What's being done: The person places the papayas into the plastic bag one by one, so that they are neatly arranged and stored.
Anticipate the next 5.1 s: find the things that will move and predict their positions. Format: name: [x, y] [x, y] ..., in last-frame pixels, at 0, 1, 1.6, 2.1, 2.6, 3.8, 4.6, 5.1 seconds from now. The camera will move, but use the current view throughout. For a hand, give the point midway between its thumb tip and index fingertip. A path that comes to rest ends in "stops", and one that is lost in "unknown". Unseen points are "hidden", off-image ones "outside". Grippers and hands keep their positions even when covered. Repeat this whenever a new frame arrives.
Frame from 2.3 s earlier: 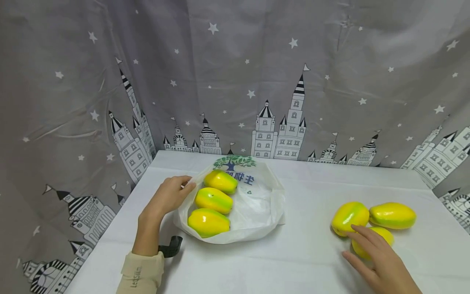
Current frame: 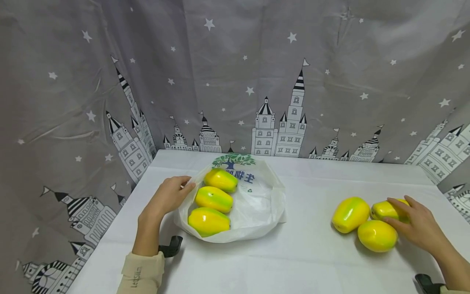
yellow-green papaya: [391, 211] [393, 211] [392, 211] [392, 212] [393, 211] [378, 210] [350, 209] [324, 210]
right hand: [375, 207] [378, 208] [379, 207] [376, 208] [378, 208] [364, 206] [337, 207] [311, 208]

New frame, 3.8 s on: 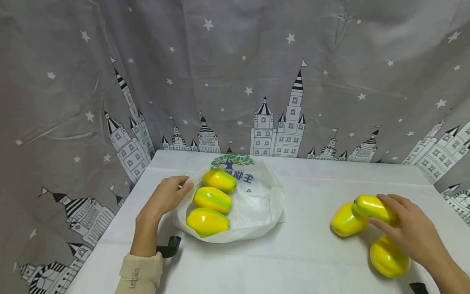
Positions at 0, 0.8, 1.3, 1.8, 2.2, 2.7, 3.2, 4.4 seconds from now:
yellow-green papaya: [376, 209] [349, 209] [324, 210] [300, 208] [277, 202] [255, 192] [251, 187] [251, 185]
right hand: [362, 206] [335, 207] [310, 208] [286, 207] [264, 200] [242, 192] [238, 186] [239, 183]

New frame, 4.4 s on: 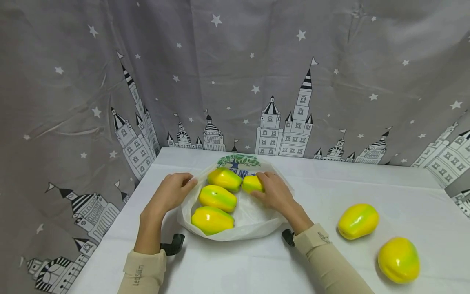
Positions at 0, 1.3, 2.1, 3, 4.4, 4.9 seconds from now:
right hand: [245, 183] [255, 192] [297, 202] [337, 217] [343, 215] [343, 211]

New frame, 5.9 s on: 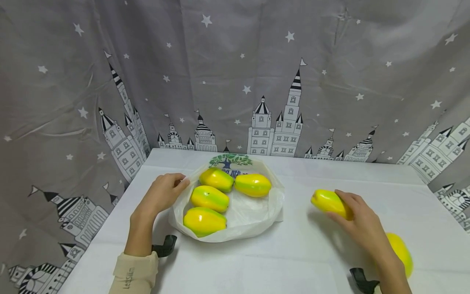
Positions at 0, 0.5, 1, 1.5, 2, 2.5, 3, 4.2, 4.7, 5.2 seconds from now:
yellow-green papaya: [332, 204] [317, 205] [294, 209] [270, 212] [253, 200] [248, 195] [247, 198] stops
right hand: [321, 201] [305, 201] [282, 206] [261, 210] [241, 200] [238, 194] [236, 197] [236, 197] [241, 197] [249, 199]

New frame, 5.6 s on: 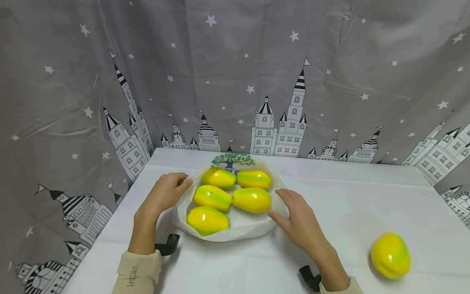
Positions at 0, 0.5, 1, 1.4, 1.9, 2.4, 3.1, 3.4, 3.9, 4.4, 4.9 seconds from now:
yellow-green papaya: [391, 256] [391, 256] [391, 256] [391, 256] [391, 256] [373, 250] [366, 241] [363, 237] [350, 223] [345, 216] [342, 213]
right hand: [263, 202] [284, 206] [326, 202] [345, 215] [356, 225] [347, 224] unknown

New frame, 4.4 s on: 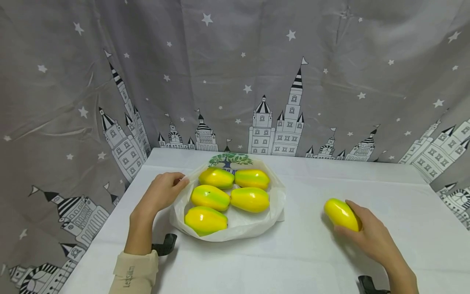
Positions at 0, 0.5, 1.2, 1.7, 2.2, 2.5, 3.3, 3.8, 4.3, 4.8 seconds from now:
yellow-green papaya: [343, 216] [340, 212] [331, 210] [314, 210] [294, 209] [286, 208] [243, 209] [244, 215] [247, 218] [244, 220]
right hand: [331, 213] [331, 210] [321, 207] [306, 206] [289, 208] [276, 207] [236, 208] [237, 216] [240, 220] [238, 222]

